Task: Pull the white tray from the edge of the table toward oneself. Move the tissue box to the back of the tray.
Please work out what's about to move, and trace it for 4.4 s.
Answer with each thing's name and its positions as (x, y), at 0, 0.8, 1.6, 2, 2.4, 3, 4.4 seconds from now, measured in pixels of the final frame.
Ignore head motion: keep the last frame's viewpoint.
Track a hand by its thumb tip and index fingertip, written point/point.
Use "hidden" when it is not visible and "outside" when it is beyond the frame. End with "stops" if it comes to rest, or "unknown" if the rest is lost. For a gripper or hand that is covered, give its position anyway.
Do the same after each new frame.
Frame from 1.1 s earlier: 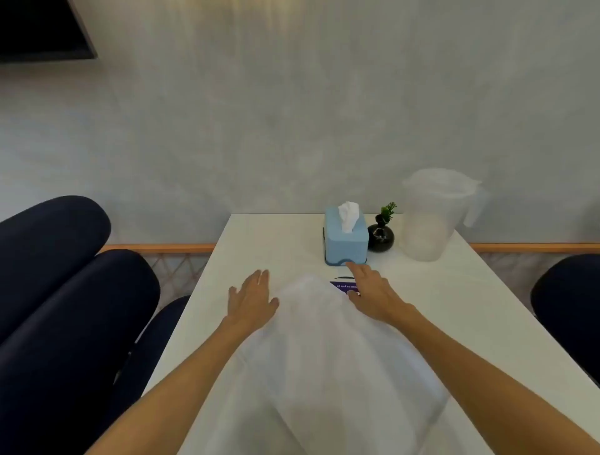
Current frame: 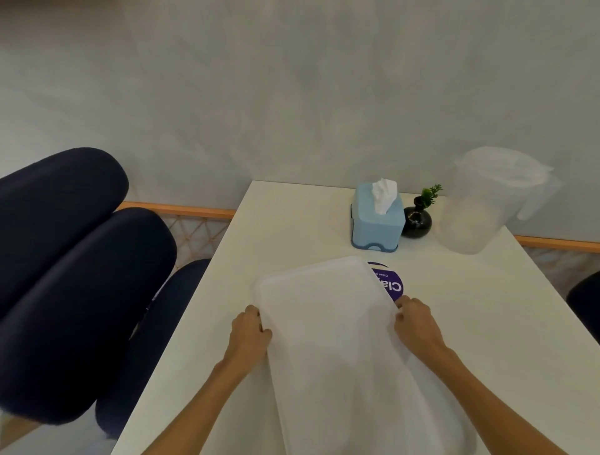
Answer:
white plastic tray: (349, 368) (270, 320) stops
light blue tissue box: (377, 218) (377, 218) (377, 218) (377, 218) (377, 218) (307, 190) (286, 183)
left hand: (264, 332)/(262, 321) (216, 264)/(222, 261) (296, 208)/(292, 197) (358, 176)/(347, 174) (359, 184)/(360, 187) (283, 172)/(275, 175) (269, 170)/(257, 180)
right hand: (405, 314)/(399, 311) (330, 290)/(337, 283) (373, 248)/(385, 237) (376, 224)/(395, 226) (384, 220)/(401, 231) (324, 183)/(338, 185) (302, 170)/(312, 175)

